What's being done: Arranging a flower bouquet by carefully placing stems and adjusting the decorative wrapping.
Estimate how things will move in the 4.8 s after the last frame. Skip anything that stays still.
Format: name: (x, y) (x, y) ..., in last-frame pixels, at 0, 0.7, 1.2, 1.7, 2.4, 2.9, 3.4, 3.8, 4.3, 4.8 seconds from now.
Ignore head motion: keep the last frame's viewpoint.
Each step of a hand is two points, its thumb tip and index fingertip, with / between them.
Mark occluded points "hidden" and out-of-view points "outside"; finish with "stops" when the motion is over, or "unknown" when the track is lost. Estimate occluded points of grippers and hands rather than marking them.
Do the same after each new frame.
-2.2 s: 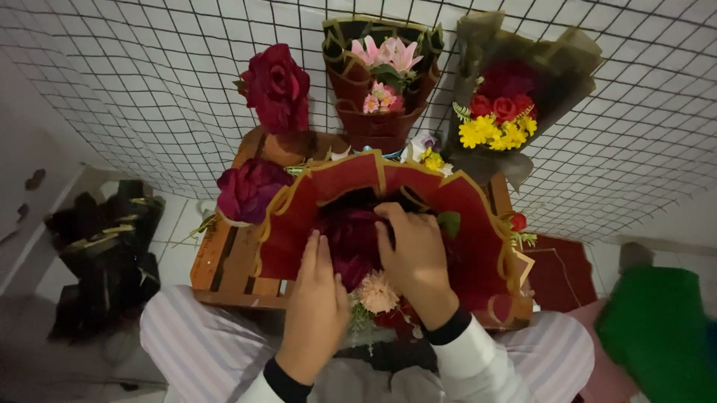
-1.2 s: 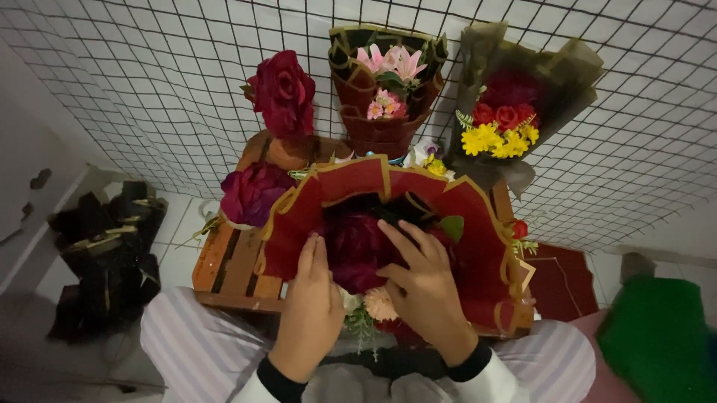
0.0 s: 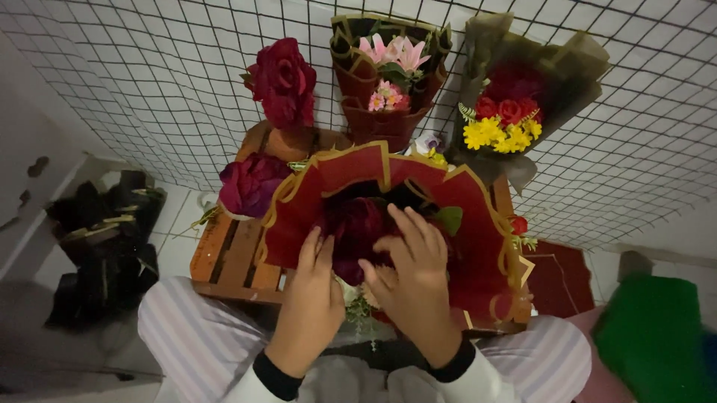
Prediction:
left hand: (330, 284)/(330, 240) (330, 283)/(326, 251) (332, 288)/(322, 252) (337, 293)/(331, 260) (358, 250)/(362, 213) (349, 256)/(363, 228) (354, 253)/(361, 220) (351, 251)/(361, 228) (348, 262)/(359, 234) (340, 262)/(355, 233)
right hand: (364, 264)/(378, 252) (392, 249)/(387, 214) (392, 240)/(384, 212) (389, 239)/(379, 207) (380, 219)/(381, 203) (394, 207)/(390, 200) (375, 253)/(386, 225) (391, 262)/(385, 226) (372, 258)/(367, 241) (394, 264)/(392, 260)

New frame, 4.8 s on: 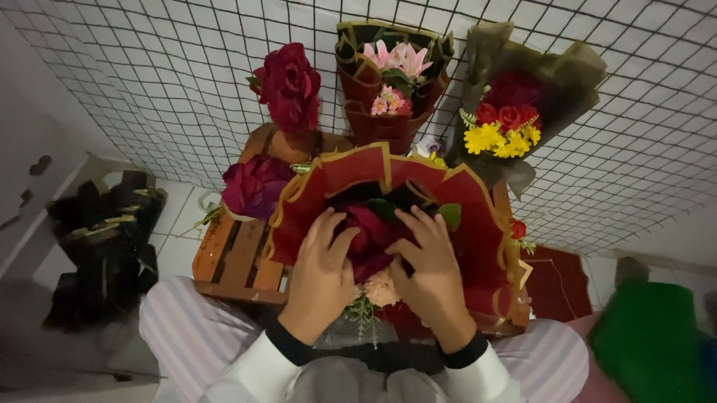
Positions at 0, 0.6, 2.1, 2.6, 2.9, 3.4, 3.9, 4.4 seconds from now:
left hand: (341, 260)/(356, 231) (342, 265)/(355, 230) (330, 271)/(326, 261) (323, 273)/(321, 274) (322, 273)/(320, 276) (322, 276)/(320, 280) (322, 273)/(320, 272) (323, 270)/(314, 258)
right hand: (394, 262)/(393, 258) (389, 266)/(385, 264) (335, 260)/(342, 245) (350, 256)/(352, 250) (351, 256)/(354, 253) (347, 255)/(354, 252) (341, 267)/(349, 261) (349, 267)/(359, 263)

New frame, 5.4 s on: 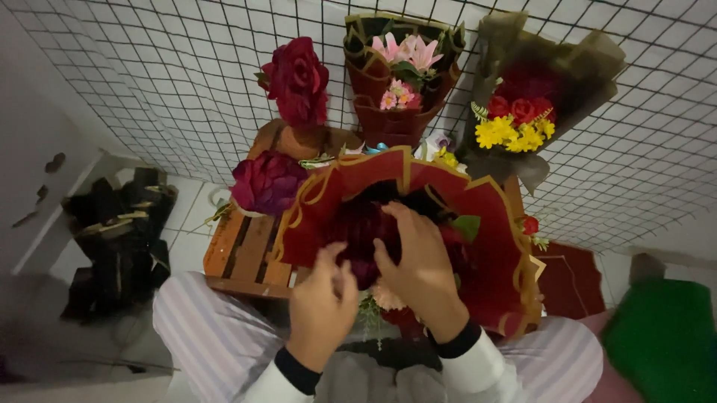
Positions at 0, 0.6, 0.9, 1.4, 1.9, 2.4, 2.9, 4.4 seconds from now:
left hand: (347, 269)/(343, 248) (345, 262)/(338, 236) (375, 255)/(377, 230) (385, 256)/(381, 250) (384, 261)/(378, 243) (366, 254)/(370, 237) (375, 234)/(380, 226) (403, 245)/(406, 227)
right hand: (378, 245)/(384, 207) (406, 238)/(392, 207) (394, 227)/(394, 209) (408, 229)/(397, 208) (401, 246)/(401, 216) (404, 232)/(403, 217) (393, 220)/(399, 211) (414, 323)/(429, 265)

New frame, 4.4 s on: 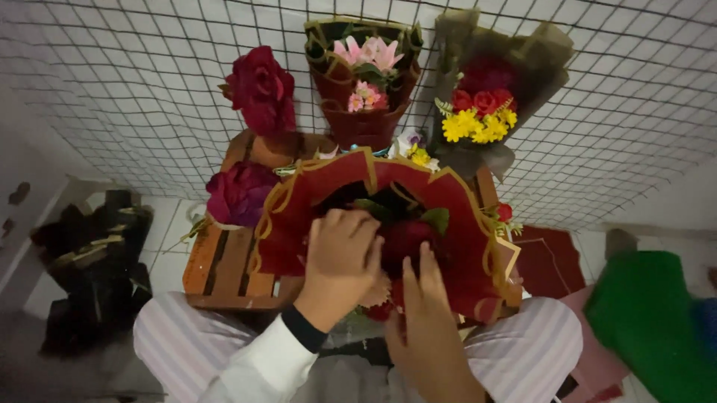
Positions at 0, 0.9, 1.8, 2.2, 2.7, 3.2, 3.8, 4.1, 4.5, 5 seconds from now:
bouquet in red gold-edged wrapping: (376, 238) (384, 244) (386, 233) (383, 239) (384, 235) (388, 236) (386, 233) (387, 232) (387, 232) (392, 233)
left hand: (377, 244)/(379, 226) (372, 223)/(377, 208) (372, 217)/(379, 207) (371, 217)/(382, 213) (366, 210)/(375, 205) (385, 217)/(384, 200) (372, 236)/(385, 201) (371, 230)/(385, 200) (370, 231)/(387, 202) (412, 208)/(409, 202)
right hand: (396, 320)/(405, 261) (418, 285)/(426, 247) (430, 212)/(420, 199) (422, 206)/(417, 204) (446, 213)/(438, 193) (432, 247)/(428, 227) (415, 276)/(426, 247) (406, 284)/(414, 256) (414, 275)/(425, 250) (430, 212)/(432, 196)

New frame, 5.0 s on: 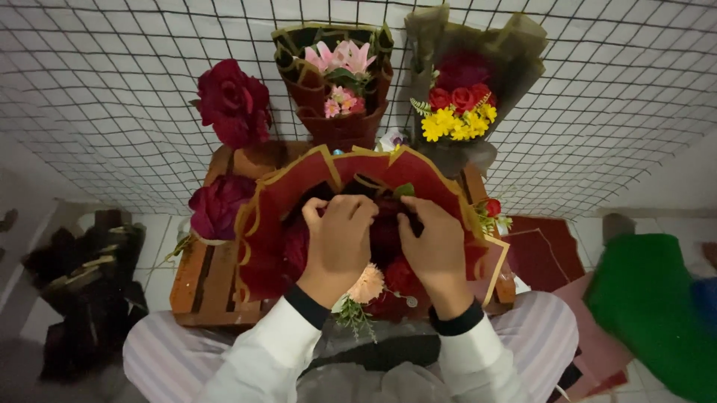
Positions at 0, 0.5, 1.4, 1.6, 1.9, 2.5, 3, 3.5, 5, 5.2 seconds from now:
left hand: (379, 208)/(377, 203) (357, 219)/(366, 220) (360, 206)/(363, 205) (363, 225)/(368, 216) (376, 271)/(369, 258) (360, 278)/(356, 275) (352, 256)/(355, 251) (348, 247)/(362, 243) (341, 241)/(347, 246) (341, 240)/(346, 246)
right hand: (401, 211)/(402, 194) (411, 196)/(409, 196) (400, 247)/(396, 240) (389, 263)/(387, 251) (380, 271)/(379, 257) (390, 254)/(386, 246) (397, 248)/(391, 245) (405, 251)/(396, 249) (389, 259)/(393, 265) (388, 258)/(390, 266)

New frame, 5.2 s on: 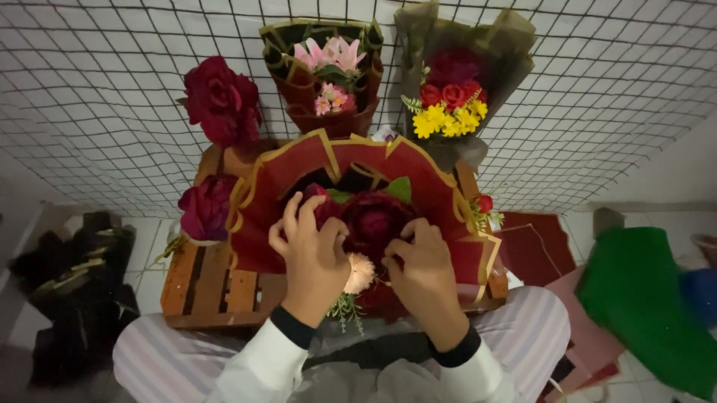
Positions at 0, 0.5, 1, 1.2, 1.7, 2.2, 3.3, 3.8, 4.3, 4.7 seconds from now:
left hand: (339, 234)/(344, 239) (338, 248)/(345, 243) (348, 264)/(360, 242) (376, 275)/(382, 261) (394, 265)/(395, 263) (388, 261)/(388, 261) (387, 264)/(385, 264) (383, 259)/(381, 265) (389, 275)/(388, 255) (375, 268)/(382, 257)
right hand: (386, 252)/(389, 259) (395, 290)/(379, 267) (410, 328)/(412, 304) (404, 312)/(411, 286) (400, 301)/(401, 288) (417, 293)/(413, 279) (399, 284)/(407, 267) (410, 274)/(409, 277) (401, 286)/(404, 261) (410, 283)/(408, 264)

